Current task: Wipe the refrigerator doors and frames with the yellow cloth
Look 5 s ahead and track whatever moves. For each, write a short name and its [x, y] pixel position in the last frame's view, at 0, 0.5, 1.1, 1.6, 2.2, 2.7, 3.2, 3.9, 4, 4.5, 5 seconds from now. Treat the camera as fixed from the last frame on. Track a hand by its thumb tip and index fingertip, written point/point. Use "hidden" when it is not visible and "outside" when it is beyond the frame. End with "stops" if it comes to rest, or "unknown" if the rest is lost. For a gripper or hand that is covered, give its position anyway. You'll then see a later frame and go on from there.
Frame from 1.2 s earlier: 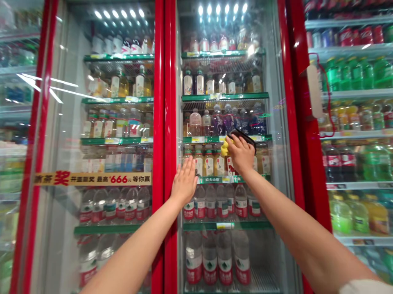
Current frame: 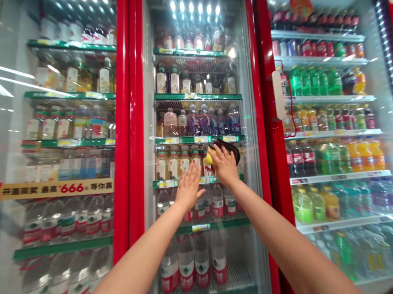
yellow and dark gray cloth: [223, 154] [241, 155] [264, 157] [265, 175] [256, 195] [251, 195] [233, 204] [216, 186] [210, 188] [206, 196] [202, 195]
left hand: [204, 189]/[201, 167] [216, 190]/[219, 167] [220, 193]/[224, 169] [223, 198]/[224, 175] [220, 205]/[219, 182] [208, 210]/[207, 185] [195, 218]/[192, 191] [191, 220]/[189, 192] [190, 220]/[188, 193] [180, 227]/[180, 199] [175, 230]/[175, 204]
right hand: [216, 163]/[209, 150] [236, 164]/[229, 150] [259, 167]/[255, 152] [259, 185]/[256, 168] [250, 204]/[245, 187] [245, 203]/[243, 183] [228, 213]/[216, 205] [210, 194]/[201, 183] [203, 199]/[193, 188] [199, 209]/[189, 197] [194, 208]/[187, 193]

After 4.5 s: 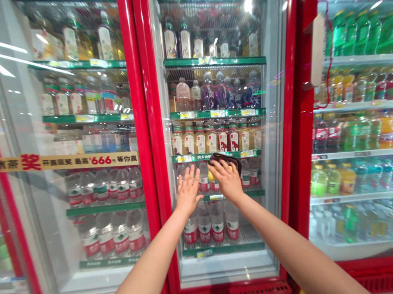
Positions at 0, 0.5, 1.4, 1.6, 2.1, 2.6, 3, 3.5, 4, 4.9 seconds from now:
yellow and dark gray cloth: [224, 167] [221, 166] [217, 168] [201, 167] [200, 169] [192, 175] [182, 191] [166, 157] [176, 211] [181, 211]
left hand: [200, 193]/[200, 169] [195, 196]/[195, 174] [182, 202]/[180, 181] [180, 202]/[177, 181] [178, 210]/[172, 189] [174, 218]/[165, 197] [165, 230]/[166, 207] [157, 238]/[163, 210] [164, 263]/[170, 237] [158, 260]/[163, 229]
right hand: [218, 178]/[207, 168] [213, 178]/[205, 164] [210, 179]/[200, 171] [193, 179]/[185, 168] [192, 182]/[183, 170] [184, 187]/[176, 176] [177, 205]/[165, 198] [154, 168]/[146, 162] [168, 229]/[157, 226] [174, 230]/[162, 228]

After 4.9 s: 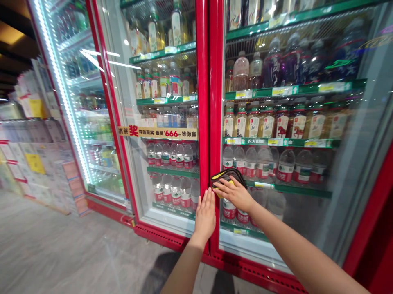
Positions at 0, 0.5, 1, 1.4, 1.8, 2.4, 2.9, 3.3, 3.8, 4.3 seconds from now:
yellow and dark gray cloth: [228, 181] [234, 173] [232, 175] [234, 159] [234, 168] [268, 173] [271, 169] [266, 187] [297, 197] [324, 199]
left hand: [208, 212]/[214, 191] [232, 190]/[233, 171] [235, 189]/[238, 169] [242, 170]/[237, 154] [240, 180]/[240, 162] [270, 186]/[284, 170] [271, 185]/[286, 168] [263, 192]/[283, 186] [296, 201]/[321, 208] [326, 206]/[349, 209]
right hand: [222, 195]/[213, 190] [240, 184]/[231, 175] [267, 197]/[261, 186] [285, 203]/[279, 196] [284, 201]/[281, 186] [306, 207]/[307, 188] [320, 211]/[320, 190] [332, 218]/[327, 194] [344, 223]/[341, 196] [372, 230]/[376, 201]

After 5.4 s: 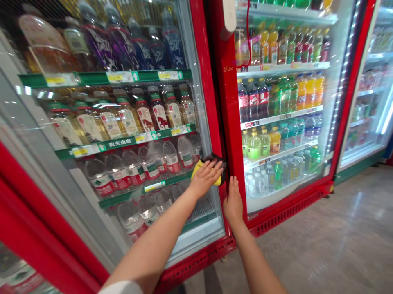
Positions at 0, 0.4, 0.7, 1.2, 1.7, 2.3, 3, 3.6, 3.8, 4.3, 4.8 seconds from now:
yellow and dark gray cloth: [209, 170] [208, 165] [213, 165] [201, 181] [182, 201] [166, 209] [154, 225] [111, 236] [113, 253] [107, 263] [131, 256]
left hand: [213, 179]/[222, 172] [211, 173]/[222, 164] [220, 172]/[226, 166] [204, 189]/[214, 177] [183, 210]/[194, 197] [168, 219]/[178, 204] [154, 237]/[162, 219] [125, 243]/[111, 227] [129, 251]/[106, 245] [120, 255]/[91, 262] [143, 246]/[116, 251]
right hand: [230, 197]/[230, 177] [231, 193]/[230, 171] [231, 192]/[233, 170] [231, 200]/[228, 179] [225, 203]/[219, 183] [206, 213]/[195, 195] [181, 228]/[165, 217] [163, 239]/[145, 229] [160, 244]/[142, 236] [159, 245]/[142, 235] [161, 241]/[146, 228]

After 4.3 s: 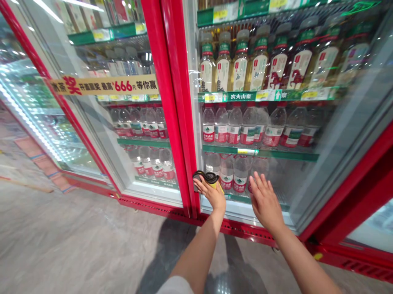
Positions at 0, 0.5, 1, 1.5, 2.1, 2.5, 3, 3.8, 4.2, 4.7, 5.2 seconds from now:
yellow and dark gray cloth: [206, 181] [222, 187] [232, 180] [208, 157] [196, 186] [195, 175] [195, 188] [204, 193] [215, 191] [226, 202] [219, 209]
left hand: [214, 182]/[198, 175] [229, 186]/[213, 178] [235, 190]/[245, 175] [212, 167]/[221, 152] [197, 193]/[202, 180] [199, 187]/[204, 170] [198, 198]/[205, 184] [199, 203]/[203, 190] [198, 205]/[205, 194] [212, 213]/[219, 201] [209, 216]/[216, 205]
right hand: [253, 193]/[251, 178] [257, 191]/[256, 174] [261, 191]/[258, 173] [257, 192]/[257, 174] [250, 201]/[243, 182] [243, 218]/[227, 200] [235, 204]/[224, 188] [209, 195]/[209, 197] [212, 202]/[207, 196] [229, 211]/[219, 202] [226, 217]/[216, 209]

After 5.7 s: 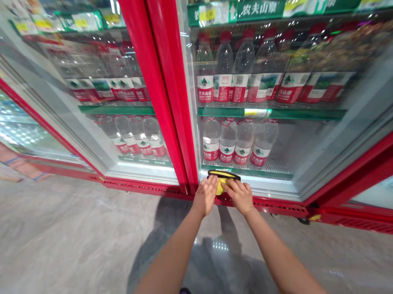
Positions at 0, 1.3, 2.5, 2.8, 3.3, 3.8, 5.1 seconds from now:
yellow and dark gray cloth: [222, 181] [260, 171] [305, 184] [295, 180] [301, 185] [299, 188] [263, 185]
left hand: [214, 192]/[220, 179] [246, 180]/[256, 168] [286, 191]/[300, 184] [281, 187]/[290, 178] [279, 185]/[298, 178] [274, 184]/[294, 178] [244, 186]/[258, 177]
right hand: [228, 189]/[221, 185] [265, 180]/[262, 169] [310, 186]/[309, 181] [291, 187]/[299, 179] [291, 187]/[304, 184] [297, 188]/[308, 185] [269, 180]/[276, 176]

